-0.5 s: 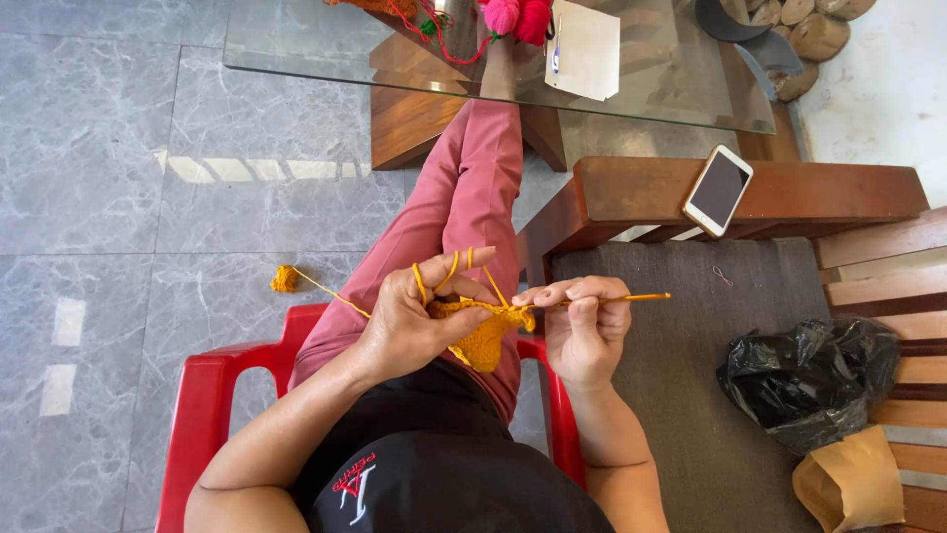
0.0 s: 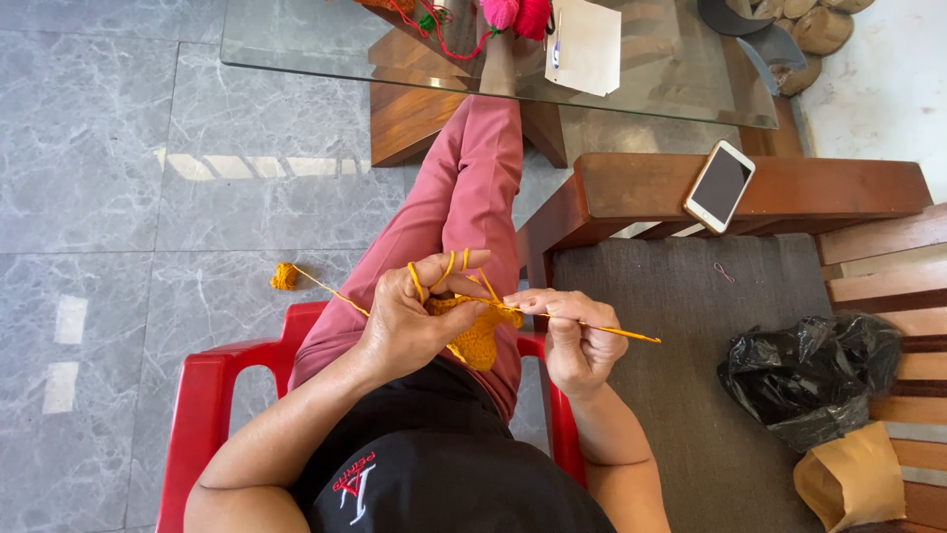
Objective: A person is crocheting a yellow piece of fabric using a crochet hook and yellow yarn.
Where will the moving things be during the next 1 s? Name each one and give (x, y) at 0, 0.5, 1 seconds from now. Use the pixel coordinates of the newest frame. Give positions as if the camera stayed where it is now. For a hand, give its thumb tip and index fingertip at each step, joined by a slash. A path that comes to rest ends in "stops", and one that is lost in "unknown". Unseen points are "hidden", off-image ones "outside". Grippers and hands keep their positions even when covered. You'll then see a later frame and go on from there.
orange-gold crochet hook: (583, 324) (541, 359) (589, 341)
left hand: (485, 307)/(490, 254) (485, 296)/(480, 248) (506, 301)/(502, 252)
right hand: (563, 319)/(552, 315) (516, 341)/(518, 338) (576, 329)/(563, 331)

